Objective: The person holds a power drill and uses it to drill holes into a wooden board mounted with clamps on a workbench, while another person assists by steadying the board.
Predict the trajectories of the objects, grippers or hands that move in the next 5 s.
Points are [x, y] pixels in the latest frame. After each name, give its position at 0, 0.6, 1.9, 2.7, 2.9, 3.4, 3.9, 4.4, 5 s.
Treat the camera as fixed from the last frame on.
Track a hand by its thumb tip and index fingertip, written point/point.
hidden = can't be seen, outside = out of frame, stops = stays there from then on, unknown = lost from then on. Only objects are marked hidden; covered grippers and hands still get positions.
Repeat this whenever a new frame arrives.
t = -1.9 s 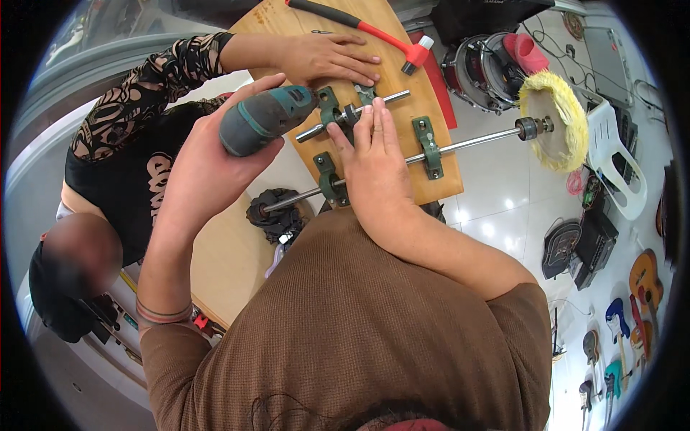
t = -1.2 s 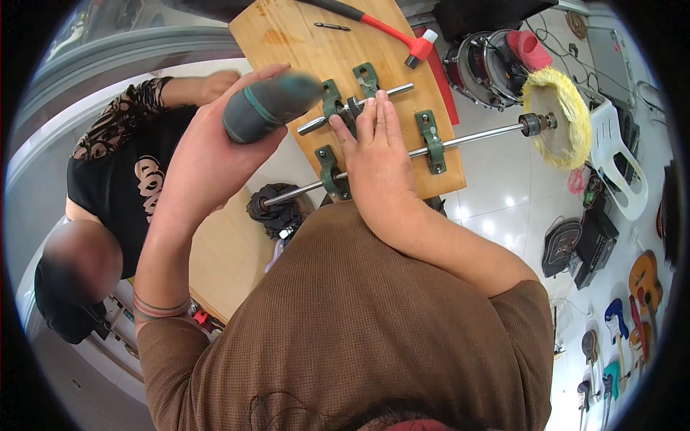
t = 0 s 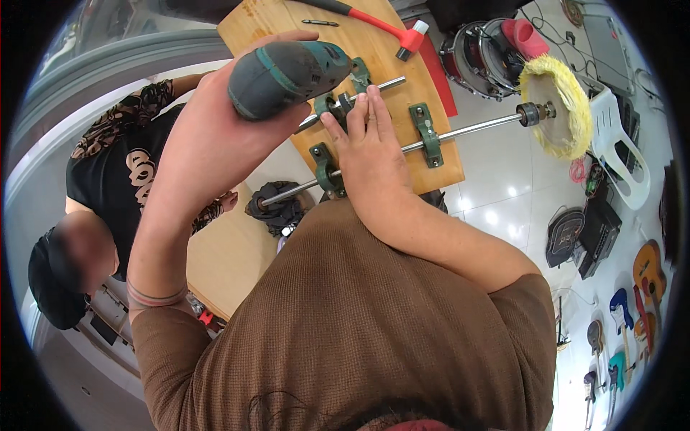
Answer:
teal and black cordless drill: [285, 78] [302, 71] [224, 133] [278, 188] [282, 182] [292, 171] [298, 171] [300, 174] [303, 173]
left hand: [304, 106]/[313, 45] [310, 97]/[328, 43] [250, 165]/[250, 79] [285, 212]/[291, 154] [291, 205]/[298, 149] [298, 195]/[307, 143] [303, 196]/[311, 143] [307, 198]/[317, 148] [310, 197]/[319, 147]
right hand: [351, 149]/[334, 110] [352, 150]/[333, 111] [354, 144]/[333, 107] [371, 122]/[335, 103] [372, 119]/[334, 103] [374, 141]/[338, 106] [372, 135]/[340, 107] stops

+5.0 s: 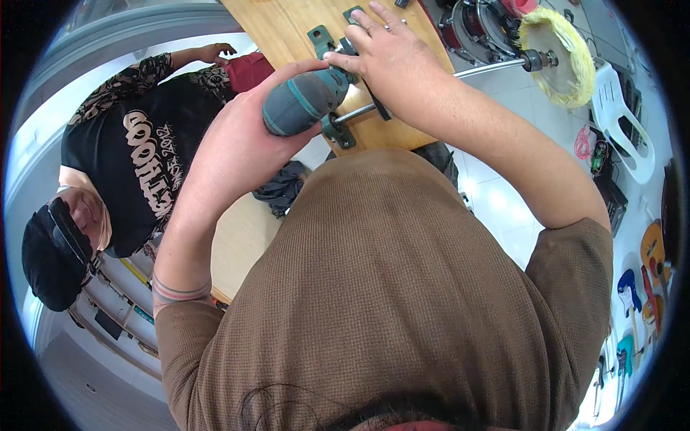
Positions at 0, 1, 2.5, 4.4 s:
teal and black cordless drill: [304, 101] [253, 156] [346, 73] [341, 70]
short steel shaft with two green bearing blocks and belt pulley: [345, 46] [336, 50] [350, 39] [362, 40]
left hand: [312, 127]/[320, 75] [288, 188]/[279, 112] [383, 87]/[349, 42] [381, 84]/[356, 60]
right hand: [371, 71]/[337, 46] [375, 56]/[339, 48] [345, 32]/[330, 41] [356, 31]/[329, 46]

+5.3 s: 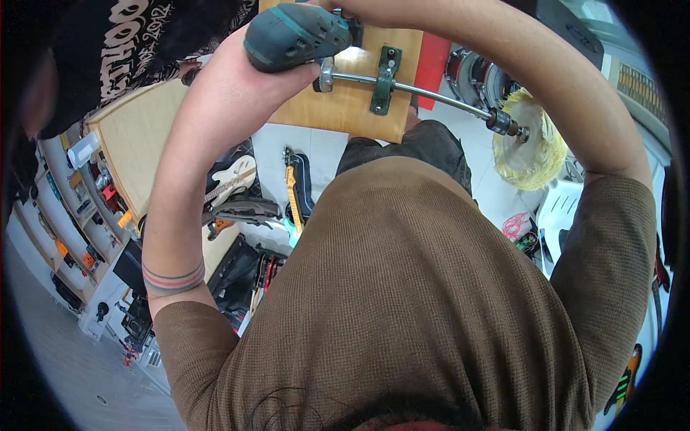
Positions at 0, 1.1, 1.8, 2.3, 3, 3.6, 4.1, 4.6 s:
teal and black cordless drill: [294, 37] hidden hidden hidden [237, 140] [237, 145] [242, 147] [256, 132]
short steel shaft with two green bearing blocks and belt pulley: [351, 24] [329, 8] [356, 0] [335, 13] [319, 137] stops
left hand: [317, 63]/[321, 22] [279, 207]/[275, 202] [254, 201]/[253, 198] [255, 191]/[254, 186] [241, 152]/[240, 142] [239, 155]/[240, 146] [245, 158]/[245, 149] [258, 144]/[259, 128]
right hand: [350, 9]/[331, 9] [399, 59]/[407, 54] outside [351, 11]/[392, 25] [343, 135]/[369, 152] [352, 138]/[373, 140] [391, 79]/[367, 58] [391, 69]/[373, 50]

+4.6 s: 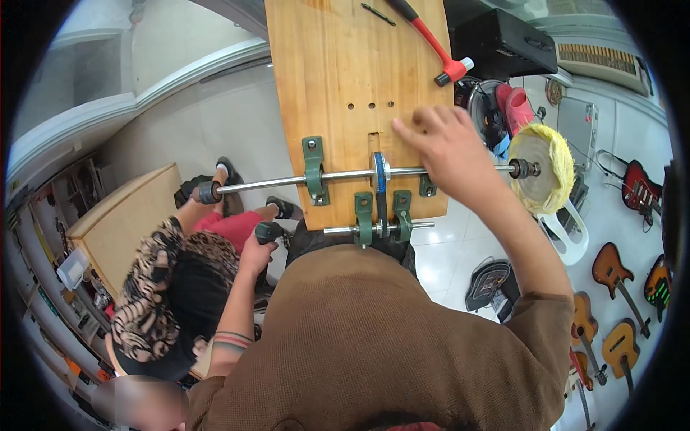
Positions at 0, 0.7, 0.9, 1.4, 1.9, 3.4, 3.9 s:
teal and black cordless drill: [268, 232] [250, 225] [230, 218] [185, 193] [149, 173] [172, 62] [305, 54]
left hand: [276, 245]/[270, 227] [256, 238]/[250, 222] [237, 229]/[233, 216] [192, 203]/[191, 196] [153, 184]/[153, 180] [161, 73]/[169, 48] [268, 33]/[338, 55]
right hand: [432, 146]/[410, 129] [401, 140]/[388, 127] [372, 146]/[363, 127] [371, 158]/[376, 133] [353, 143]/[369, 139] [328, 202]/[328, 193] [315, 177]/[331, 178]

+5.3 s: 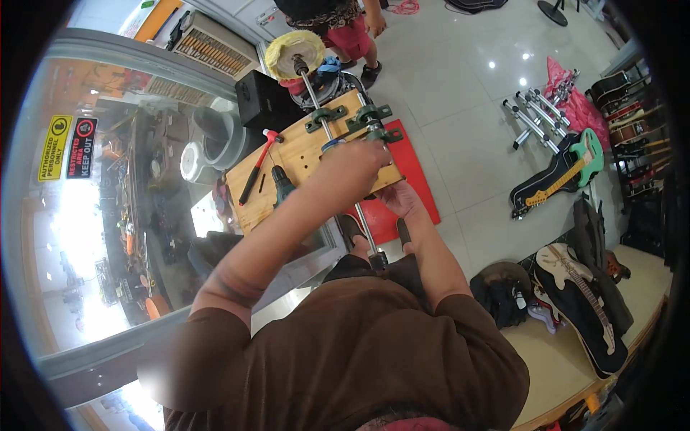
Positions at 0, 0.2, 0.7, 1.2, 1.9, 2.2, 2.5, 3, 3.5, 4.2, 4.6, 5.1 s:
teal and black cordless drill: [282, 189] [282, 189] [283, 203] [254, 198] [208, 197] [210, 189] [240, 164] [265, 162] [267, 161] [267, 159] [262, 164] [258, 198]
left hand: [370, 171]/[378, 164] [358, 182]/[362, 174] [288, 229]/[275, 182] [274, 229]/[258, 179] [225, 213]/[216, 189] [228, 204]/[223, 180] [262, 190]/[263, 161] [274, 186]/[278, 162] [273, 184]/[278, 158] [275, 179]/[276, 156] [269, 183]/[271, 162] [266, 214]/[268, 197]
right hand: [385, 175]/[377, 167] [380, 175]/[371, 171] [422, 194]/[420, 191] [380, 180]/[378, 175] [309, 221]/[304, 194] [295, 250]/[283, 227] [306, 217]/[304, 192] [309, 213]/[311, 178] unknown

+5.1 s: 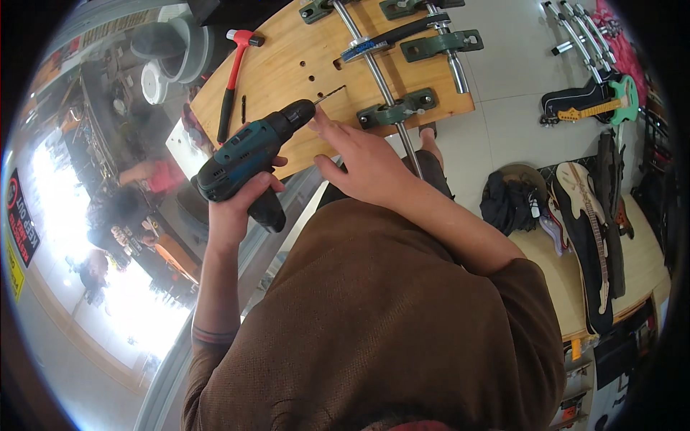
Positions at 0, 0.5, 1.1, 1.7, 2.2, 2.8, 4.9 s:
teal and black cordless drill: [248, 156] [253, 163] [299, 82] [297, 98] [301, 103] [295, 102] [300, 96]
left hand: [266, 174]/[261, 138] [264, 172]/[271, 149] [280, 121]/[296, 71] [297, 120]/[295, 89] [304, 122]/[306, 82] [302, 119]/[299, 83] [317, 114]/[306, 60]
right hand: [321, 160]/[322, 106] [323, 162]/[321, 108] [375, 107]/[358, 90] [232, 97]/[226, 81] [234, 84]/[233, 84] [229, 84]/[230, 86] [241, 74]/[241, 76]

